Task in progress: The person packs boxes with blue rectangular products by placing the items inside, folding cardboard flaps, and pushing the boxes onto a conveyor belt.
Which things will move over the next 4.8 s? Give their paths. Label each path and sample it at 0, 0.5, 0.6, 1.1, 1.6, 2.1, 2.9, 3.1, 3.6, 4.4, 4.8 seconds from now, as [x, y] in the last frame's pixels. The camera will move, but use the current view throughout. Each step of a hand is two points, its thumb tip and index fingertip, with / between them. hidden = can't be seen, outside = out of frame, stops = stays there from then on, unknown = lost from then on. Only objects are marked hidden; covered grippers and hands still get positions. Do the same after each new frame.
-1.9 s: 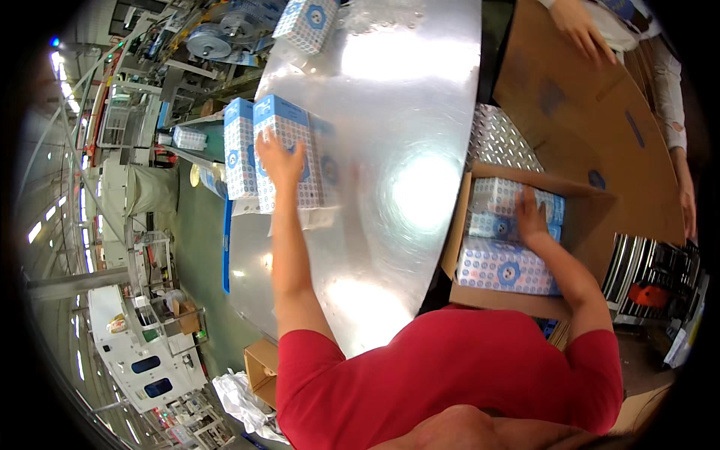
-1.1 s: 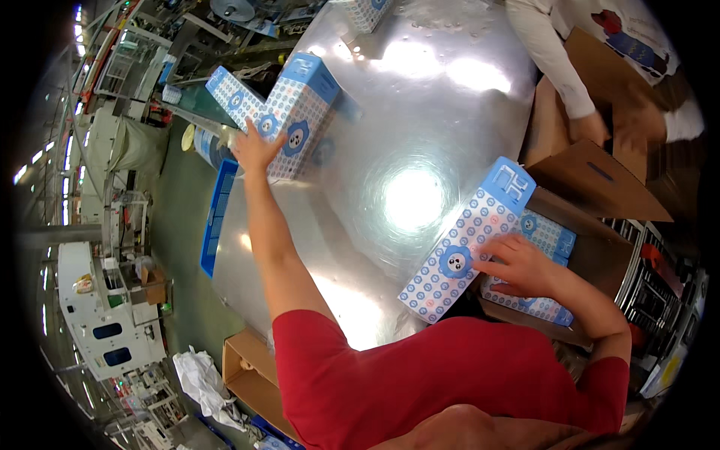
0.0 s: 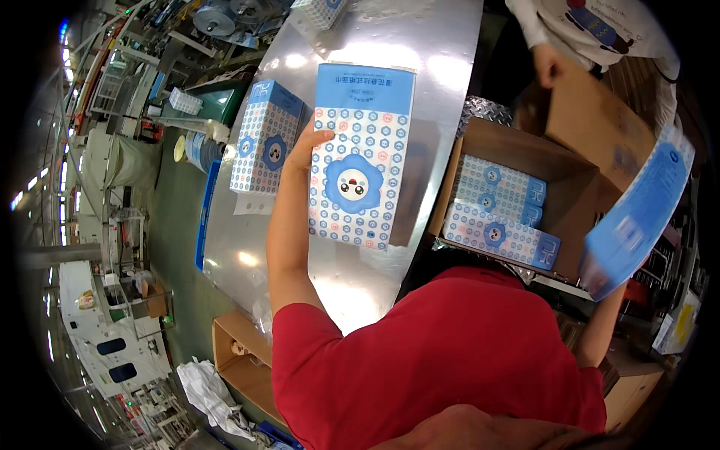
brown cardboard box: [520, 205] [520, 205] [520, 205] [520, 205] [525, 201] [550, 218] [586, 219] [567, 221] [559, 221] [678, 256] [687, 270]
blue and white tissue pack: [638, 211] [613, 251] [622, 263] [524, 161] [524, 169] [524, 169] hidden hidden hidden hidden hidden
blue and white tissue pack: [360, 157] [503, 119] [541, 183] [498, 201] [502, 201] [502, 201] hidden hidden hidden hidden hidden
left hand: [332, 135]/[340, 110] [460, 162]/[469, 96] [515, 198]/[550, 166] [495, 237]/[509, 218] [466, 192]/[457, 162] [465, 199]/[462, 193] [581, 200]/[596, 182] [567, 222]/[580, 199] [498, 195]/[498, 169] [625, 220]/[622, 198] [622, 227]/[617, 227]
right hand: [636, 242]/[628, 211] [617, 268]/[613, 244] [617, 274]/[611, 246] [534, 208]/[534, 172] [555, 204]/[583, 174] [553, 269]/[568, 229] [564, 239]/[599, 222] [557, 242]/[596, 236] [561, 239]/[573, 239] [627, 236]/[637, 222] [640, 268]/[647, 263]

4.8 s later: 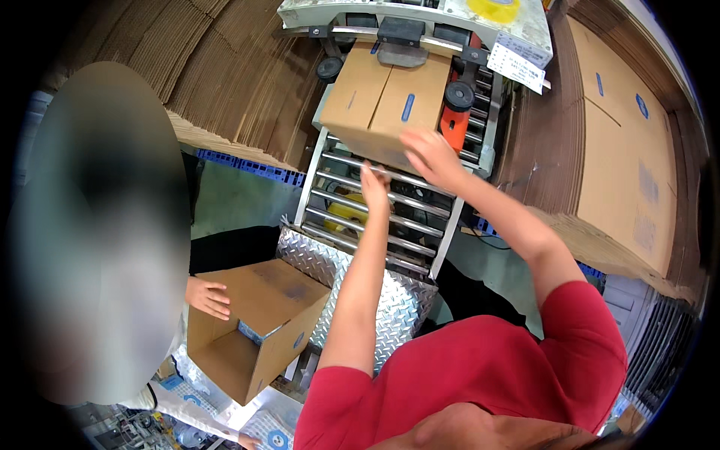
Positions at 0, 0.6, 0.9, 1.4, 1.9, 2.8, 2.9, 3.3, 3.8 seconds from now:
brown cardboard box: [386, 99] [426, 176] [426, 176] hidden hidden hidden hidden hidden hidden
brown cardboard box: [624, 152] [631, 153] [655, 197] [477, 217] [337, 342] [312, 433] [313, 431] [313, 409] [337, 360]
left hand: [365, 171]/[369, 169] [376, 354]/[370, 348] [389, 351]/[394, 335] [371, 382]/[374, 373] [359, 434]/[345, 435] [290, 437]/[287, 430] [322, 435]/[309, 420] [358, 448]/[334, 426] [315, 394]/[318, 374]
right hand: [413, 159]/[405, 143] [590, 187]/[590, 165] [620, 270]/[625, 258] [591, 257]/[605, 243] [384, 318]/[386, 313] [390, 428]/[393, 412] [366, 439]/[346, 440] [346, 405]/[326, 411] [348, 331]/[324, 317]

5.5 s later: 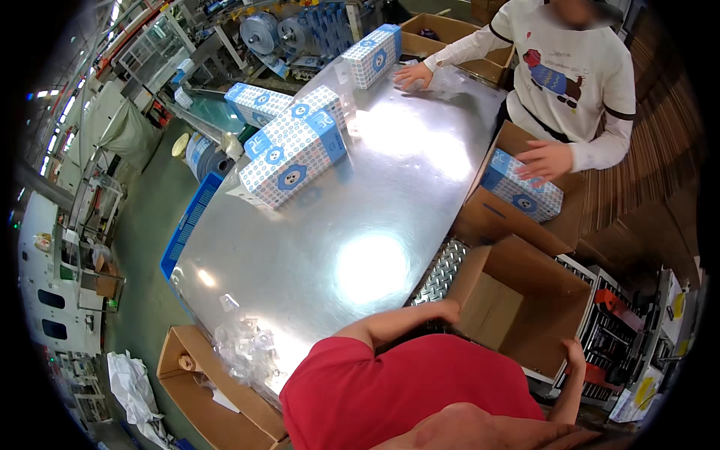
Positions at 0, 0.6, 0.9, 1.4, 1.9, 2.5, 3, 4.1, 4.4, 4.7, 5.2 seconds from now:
brown cardboard box: [520, 306] [498, 292] stops
blue and white tissue pack: [292, 166] [306, 159] [348, 223] [391, 242] [594, 287] [602, 334] [505, 288] [479, 295] stops
blue and white tissue pack: [295, 116] [295, 116] [295, 116] [331, 155] [356, 217] [537, 298] [471, 322] [457, 311] stops
blue and white tissue pack: [257, 103] [257, 103] [257, 103] [257, 103] [257, 103] [257, 103] [257, 103] [315, 118] [326, 125] [374, 213] [459, 216]
blue and white tissue pack: hidden [299, 137] [299, 137] [299, 137] [299, 137] [299, 137] [299, 137] [299, 137] [299, 137] [299, 137] [304, 205]
left hand: [454, 322]/[449, 315] [301, 204]/[303, 163] [323, 199]/[327, 159] [315, 189]/[306, 152] [331, 230]/[348, 187] [493, 304]/[526, 275] [442, 326]/[448, 303] [341, 134]/[318, 116] [358, 168]/[336, 138] [348, 202]/[334, 170] [304, 203]/[286, 169]
right hand: [561, 340]/[559, 333] [497, 251]/[508, 218] [386, 248]/[359, 212] [405, 260]/[372, 245] [593, 316]/[592, 294] [591, 341]/[590, 324] [506, 301]/[490, 279] [445, 289]/[445, 279] [437, 242]/[438, 221] [390, 257]/[393, 209] [499, 241]/[498, 206]

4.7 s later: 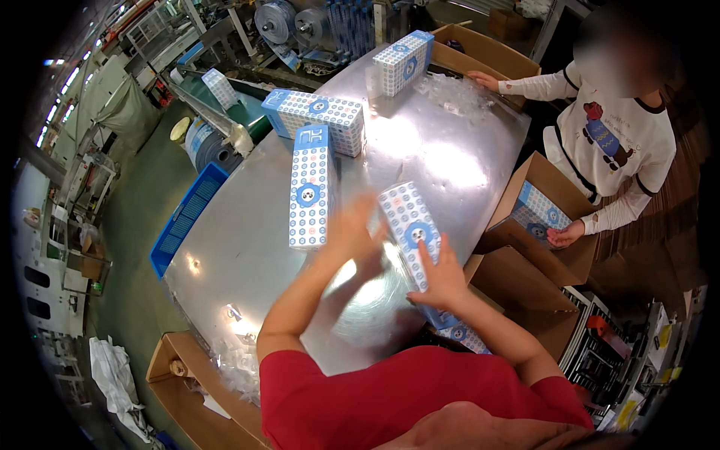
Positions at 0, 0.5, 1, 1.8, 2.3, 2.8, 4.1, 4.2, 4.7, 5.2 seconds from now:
blue and white tissue pack: [419, 250] [489, 253] [604, 369] [617, 359] [616, 424] [507, 312] [502, 303] stops
blue and white tissue pack: [312, 188] [322, 221] [549, 311] [526, 364] [497, 346] [490, 348] stops
bunch of clear plastic hooks: hidden hidden hidden hidden hidden hidden [245, 351] [239, 352] [252, 350] [230, 329]
left hand: [382, 229]/[369, 192] [323, 219]/[304, 178] [502, 320]/[531, 285] [497, 376]/[530, 344] [499, 370]/[527, 361] [489, 339]/[481, 331] [228, 348]/[207, 342] [237, 346]/[217, 339] [269, 349]/[256, 338] [227, 326]/[215, 315]
right hand: [417, 286]/[426, 238] [529, 281]/[526, 243] [593, 385]/[591, 360] [599, 386]/[613, 362] [605, 413]/[621, 395] [514, 325]/[507, 305] [502, 325]/[499, 316] [505, 321]/[504, 311] [500, 330]/[498, 320] [468, 327]/[468, 312]

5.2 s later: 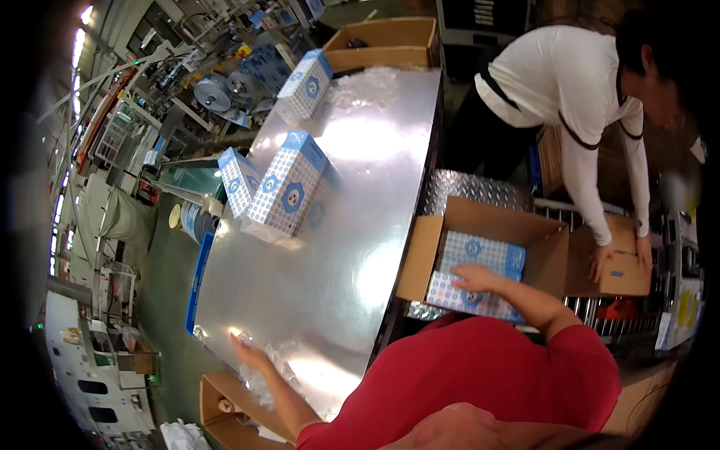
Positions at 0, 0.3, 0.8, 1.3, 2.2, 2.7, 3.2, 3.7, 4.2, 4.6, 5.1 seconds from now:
bunch of clear plastic hooks: [245, 343] [381, 253] [450, 247] [420, 266] hidden hidden hidden hidden hidden hidden hidden
blue and white tissue pack: [287, 186] [287, 186] [287, 186] [287, 186] [287, 186] [287, 186] [348, 190] [348, 221] [359, 263] [347, 275] [345, 276]
blue and white tissue pack: [238, 180] [238, 180] [238, 180] [238, 180] [238, 180] [238, 180] [238, 180] [290, 190] [321, 218] [324, 218] [326, 223]
left hand: [242, 341]/[231, 335] [373, 251]/[368, 233] [444, 246]/[446, 239] [420, 263]/[419, 248] [404, 260]/[402, 253] [334, 254]/[326, 239] [340, 222]/[346, 187] [284, 210]/[277, 176] [360, 255]/[364, 250] [344, 240]/[334, 227] [316, 211]/[312, 189]
right hand: [453, 286]/[451, 271] [422, 260]/[418, 245] [469, 246]/[466, 247] [452, 272]/[454, 269] [482, 249]/[482, 248] [453, 265]/[451, 262] [406, 240]/[389, 206] [379, 253]/[349, 228] [382, 295]/[359, 279] [367, 289]/[352, 260] [380, 294]/[351, 276]

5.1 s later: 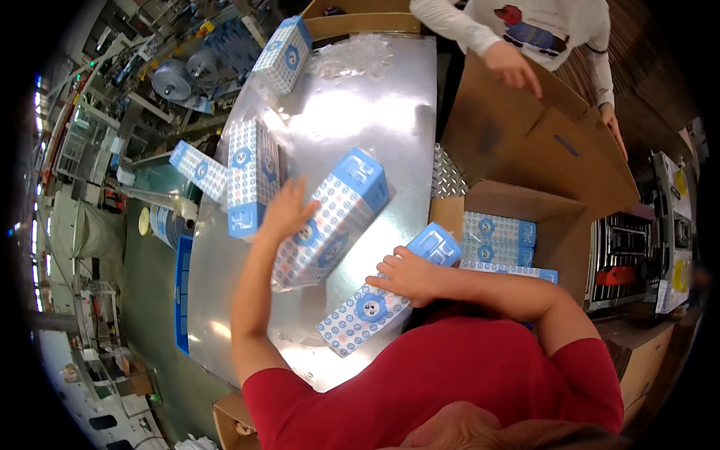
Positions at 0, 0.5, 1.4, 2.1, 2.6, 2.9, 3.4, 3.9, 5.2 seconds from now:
brown cardboard box: [512, 245] [512, 245] [512, 245] [529, 254] [545, 259] [549, 254] [541, 252] [606, 229] [669, 250]
flat brown cardboard box: hidden hidden [629, 390] [629, 390] [629, 390] [629, 390] [629, 390] [629, 390] [636, 373]
blue and white tissue pack: [388, 290] [636, 220] [576, 226] [631, 230] [631, 230] [631, 230] hidden hidden hidden
blue and white tissue pack: [332, 219] [360, 220] [551, 257] [634, 252] [634, 252] [634, 252] hidden hidden hidden
left hand: [314, 205]/[305, 179] [332, 222]/[323, 170] [490, 273]/[496, 256] [488, 237]/[483, 214] [505, 301]/[524, 261] [527, 240]/[537, 229] [497, 248]/[496, 226] [570, 228]/[557, 213] [556, 289]/[554, 294]
right hand: [407, 293]/[372, 279] [630, 266]/[623, 228] [539, 255]/[536, 223] [538, 273]/[556, 239] [547, 289]/[550, 250] [557, 274]/[582, 238] [561, 253]/[574, 250] [612, 224]/[621, 212] [630, 348]/[636, 339]

